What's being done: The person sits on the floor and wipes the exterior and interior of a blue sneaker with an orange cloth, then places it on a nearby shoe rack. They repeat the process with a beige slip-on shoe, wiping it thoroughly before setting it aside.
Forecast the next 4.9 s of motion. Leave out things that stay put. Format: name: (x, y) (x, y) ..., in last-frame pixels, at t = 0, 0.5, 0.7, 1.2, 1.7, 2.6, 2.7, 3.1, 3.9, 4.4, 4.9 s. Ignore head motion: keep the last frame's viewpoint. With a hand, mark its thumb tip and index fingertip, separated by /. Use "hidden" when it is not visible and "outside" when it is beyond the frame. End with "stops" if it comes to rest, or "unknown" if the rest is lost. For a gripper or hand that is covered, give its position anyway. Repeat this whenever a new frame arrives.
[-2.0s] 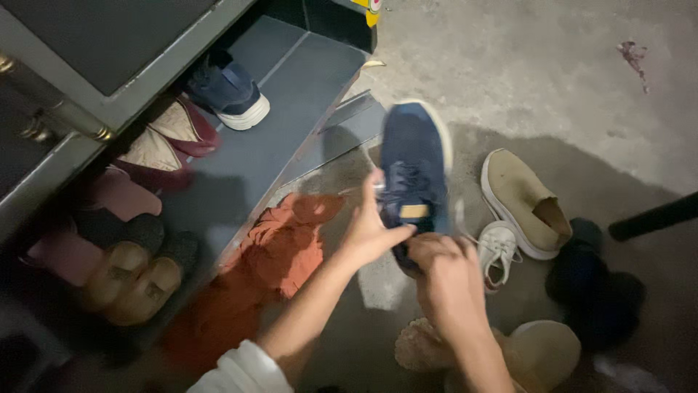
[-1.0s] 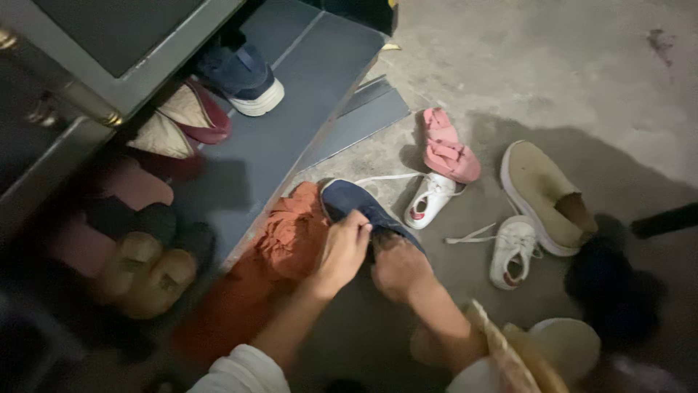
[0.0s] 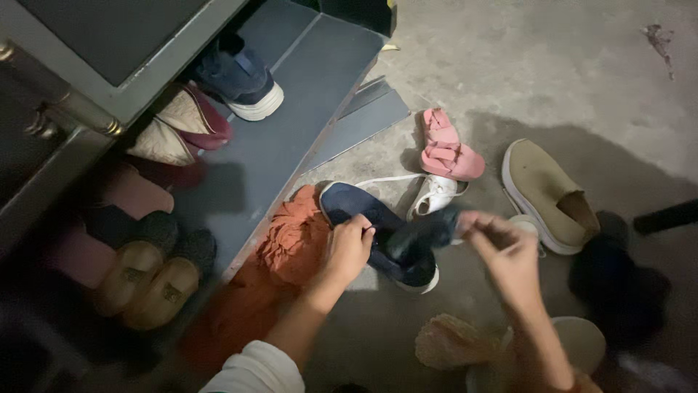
navy blue sneaker: (378, 233) (379, 233) (376, 235) (374, 225) (380, 221) (369, 242) (369, 242) (368, 239) (369, 239) (370, 216) (358, 212)
orange cloth: (273, 265) (273, 265) (270, 265) (284, 262) (309, 244) (286, 271) (286, 270) (273, 284) (283, 239) (276, 284) (286, 275)
dark patterned sock: (425, 234) (459, 169) (449, 194) stops
left hand: (371, 227)/(366, 227) (368, 228)/(366, 223) (343, 244)/(335, 224) (318, 226)/(306, 216) (365, 230)/(372, 213) (339, 229)/(343, 231) (333, 228)/(336, 232) (319, 248)/(317, 237) (326, 199)/(331, 191) (345, 244)/(342, 227) (325, 228)/(313, 220)
right hand: (463, 234)/(456, 221) (462, 203)/(453, 177) (419, 229)/(410, 215) (382, 217)/(372, 220) (380, 225)/(371, 228) (377, 229)/(376, 239) (377, 229)/(380, 241) (384, 225)/(379, 232) (390, 225)/(379, 240) (396, 215)/(368, 209) (398, 234)/(398, 218)

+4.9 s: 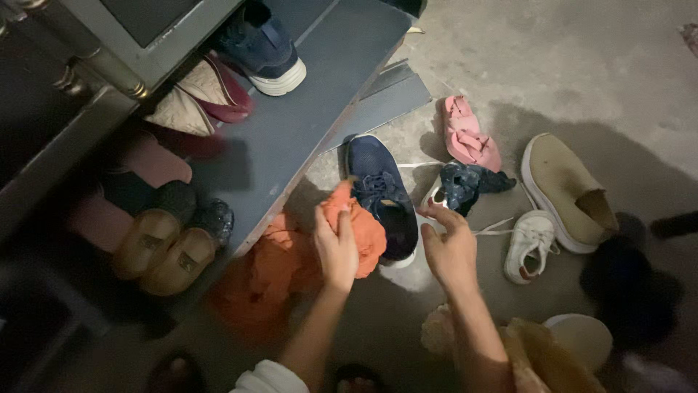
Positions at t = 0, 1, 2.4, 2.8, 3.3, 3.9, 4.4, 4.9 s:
navy blue sneaker: (381, 200) (383, 203) (378, 203) (378, 203) (377, 203) (360, 208) (378, 216) (382, 212)
orange cloth: (305, 257) (302, 266) (292, 261) (292, 269) (298, 254) (307, 248) (320, 232) (296, 264)
left hand: (346, 213)/(335, 204) (394, 255)/(393, 245) (397, 237)/(397, 238) (394, 234)/(395, 232) (396, 251)/(397, 230) (323, 219)/(335, 214) (281, 211)/(306, 194) (380, 243)/(378, 241)
right hand: (420, 224)/(421, 209) (397, 248)/(402, 230) (394, 256)/(396, 219) (393, 256)/(394, 222) (396, 252)/(402, 219) (385, 246)/(391, 230) (383, 229)/(385, 217) (393, 214)/(397, 207)

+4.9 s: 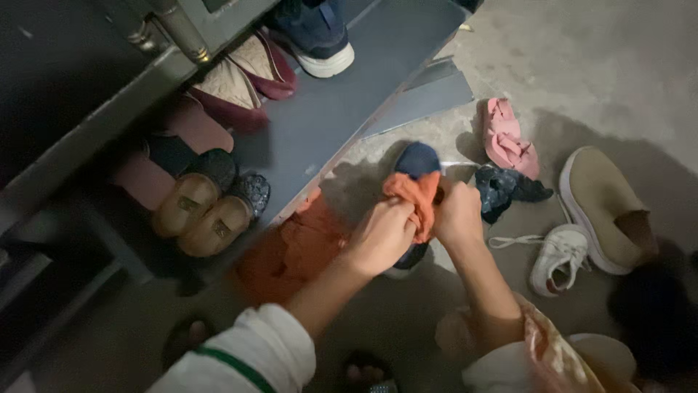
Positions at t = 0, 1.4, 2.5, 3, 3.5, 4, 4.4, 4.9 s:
navy blue sneaker: (417, 194) (431, 179) (430, 170) (427, 169) (436, 161) (442, 154) (447, 160) (440, 175)
orange cloth: (327, 235) (338, 212) (338, 217) (335, 218) (363, 185) (354, 207) (351, 207) (339, 224)
left hand: (413, 223)/(410, 221) (424, 224)/(419, 226) (447, 212)/(442, 210) (445, 208)/(439, 204) (445, 203)/(440, 197) (464, 203)/(458, 195) (460, 204)/(454, 194) (463, 219)/(456, 205)
right hand: (426, 198)/(432, 191) (437, 143)/(467, 123) (433, 121)/(452, 113) (414, 151)/(447, 127) (427, 142)/(476, 120) (420, 148)/(476, 124) (429, 152)/(473, 130) (428, 180)/(455, 155)

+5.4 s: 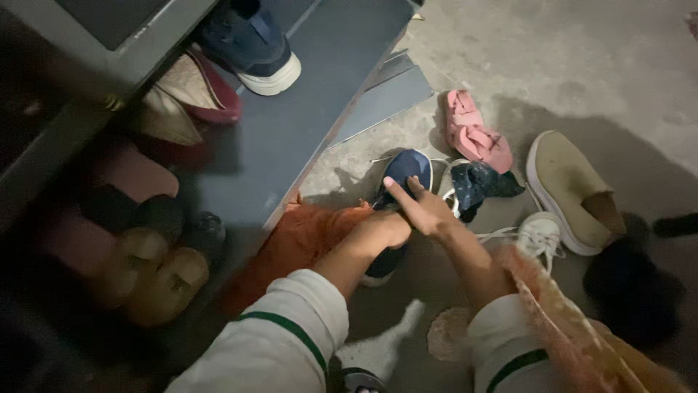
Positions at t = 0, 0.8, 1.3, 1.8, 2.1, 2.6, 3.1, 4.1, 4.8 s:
navy blue sneaker: (399, 196) (389, 202) (395, 185) (389, 218) (391, 221) (387, 202) (385, 201) (388, 220) (401, 224)
orange cloth: (305, 240) (301, 246) (362, 230) (322, 232) (316, 229) (304, 252) (303, 240) (320, 225) (298, 253)
left hand: (414, 237)/(405, 219) (405, 289)/(394, 262) (386, 205)/(403, 201) (292, 180)/(303, 179) (311, 185)/(294, 203) (423, 256)/(397, 242) (456, 265)/(407, 264) (311, 169)/(320, 186) (378, 246)/(386, 213)
right hand: (388, 182)/(415, 176) (381, 198)/(408, 177) (385, 222)/(385, 188) (402, 242)/(422, 212) (363, 287)/(416, 230) (387, 277)/(406, 239) (385, 278)/(394, 252) (403, 267)/(436, 218) (427, 249)/(437, 229)

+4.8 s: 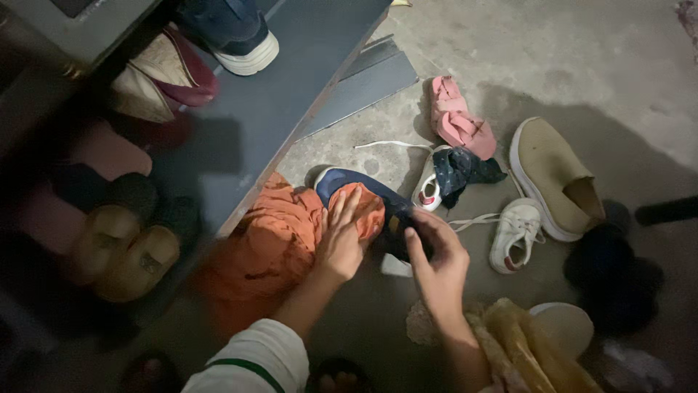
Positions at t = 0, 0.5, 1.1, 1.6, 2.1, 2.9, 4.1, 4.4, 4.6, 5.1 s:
navy blue sneaker: (384, 210) (383, 206) (379, 218) (380, 224) (364, 206) (385, 213) (374, 195) (380, 191) (390, 190) (400, 200)
left hand: (364, 234)/(371, 201) (362, 217)/(365, 213) (365, 202)/(357, 208) (378, 201)/(382, 191) (378, 217)/(398, 198) (365, 228)/(360, 207) (398, 233)/(403, 233) (392, 242)/(392, 223) (391, 238)/(395, 230) (384, 277)/(384, 259)
right hand: (409, 234)/(420, 215) (396, 217)/(394, 216) (399, 216)/(394, 209) (424, 192)/(389, 201) (443, 195)/(397, 206) (432, 190)/(399, 194) (405, 237)/(412, 220) (410, 244)/(412, 228) (412, 249)/(415, 234) (417, 264)/(423, 240)

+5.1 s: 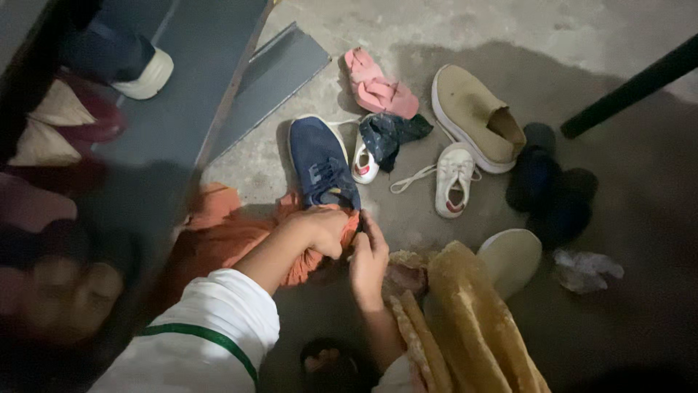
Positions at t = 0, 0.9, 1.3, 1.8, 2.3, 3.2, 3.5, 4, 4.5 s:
navy blue sneaker: (325, 178) (302, 186) (299, 188) (305, 200) stops
orange cloth: (234, 240) (232, 248) (236, 247) (233, 245) (228, 254) stops
dark patterned sock: (388, 134) (388, 134) (388, 134) (388, 134) (385, 146) (318, 195) (328, 191) (320, 174) (324, 176)
left hand: (332, 255)/(331, 238) (335, 240)/(338, 230) (342, 229)/(343, 224) (261, 220)/(242, 205) (309, 198)/(286, 164) (282, 173)/(267, 138) (325, 240)/(310, 199) (282, 195)/(291, 173) (309, 200)/(307, 203)
right hand: (360, 235)/(362, 211) (341, 247)/(358, 206) (337, 250)/(356, 204) (373, 193)/(382, 161) (367, 168)/(364, 143) (344, 199)/(339, 194) (353, 195)/(348, 172) (313, 208)/(319, 181) (335, 190)/(329, 191)

